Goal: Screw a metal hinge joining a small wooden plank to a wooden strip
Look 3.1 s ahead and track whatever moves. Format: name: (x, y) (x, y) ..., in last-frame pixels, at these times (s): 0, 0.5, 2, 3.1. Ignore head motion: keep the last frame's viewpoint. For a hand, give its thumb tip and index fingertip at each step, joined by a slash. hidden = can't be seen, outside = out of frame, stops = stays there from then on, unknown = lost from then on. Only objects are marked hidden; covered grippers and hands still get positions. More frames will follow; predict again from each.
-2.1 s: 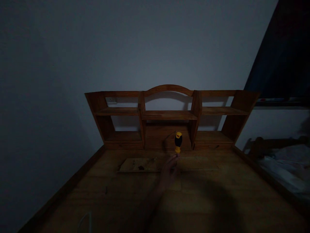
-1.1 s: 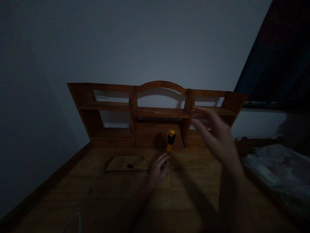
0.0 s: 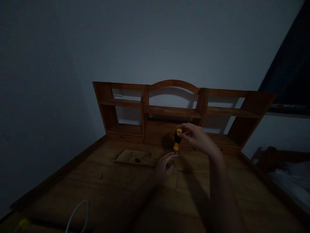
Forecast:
right hand: (179, 134)/(177, 130) (181, 137)/(178, 131) (173, 136)/(175, 133) (180, 141)/(177, 134)

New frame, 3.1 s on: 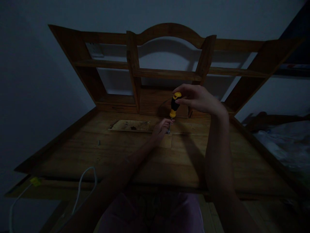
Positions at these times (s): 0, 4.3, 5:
left hand: (168, 127)/(173, 124) (165, 142)/(165, 132) (171, 124)/(164, 110)
right hand: (176, 102)/(173, 95) (167, 101)/(169, 96) (167, 97)/(165, 87)

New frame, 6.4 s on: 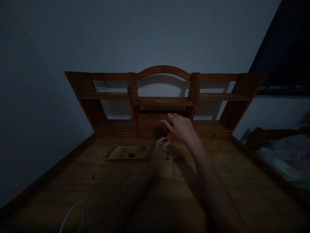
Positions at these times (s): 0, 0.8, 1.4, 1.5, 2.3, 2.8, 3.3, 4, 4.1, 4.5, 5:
right hand: (164, 121)/(167, 120) (167, 123)/(163, 116) (166, 122)/(165, 121) (164, 122)/(166, 119) (164, 124)/(164, 114) (165, 124)/(163, 118) (169, 123)/(164, 114) (165, 125)/(165, 113) (167, 124)/(164, 114) (165, 125)/(164, 117) (168, 123)/(164, 114)

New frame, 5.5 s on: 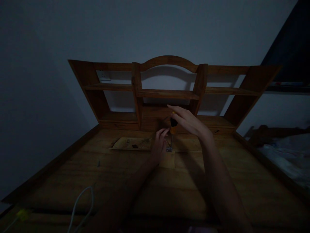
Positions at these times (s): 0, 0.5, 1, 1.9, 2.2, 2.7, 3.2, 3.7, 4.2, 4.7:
left hand: (166, 139)/(169, 129) (173, 143)/(173, 141) (173, 145)/(173, 143) (173, 146)/(173, 142) (173, 144)/(173, 142) (173, 144)/(173, 143) (173, 144)/(173, 143) (169, 151)/(167, 139) stops
right hand: (171, 114)/(166, 107) (172, 113)/(168, 106) (172, 117)/(165, 108) (173, 118)/(169, 109) (173, 117)/(175, 114) (173, 118)/(169, 110) (173, 119)/(168, 109) (171, 119)/(169, 111) (168, 114)/(174, 112) (170, 114)/(174, 113)

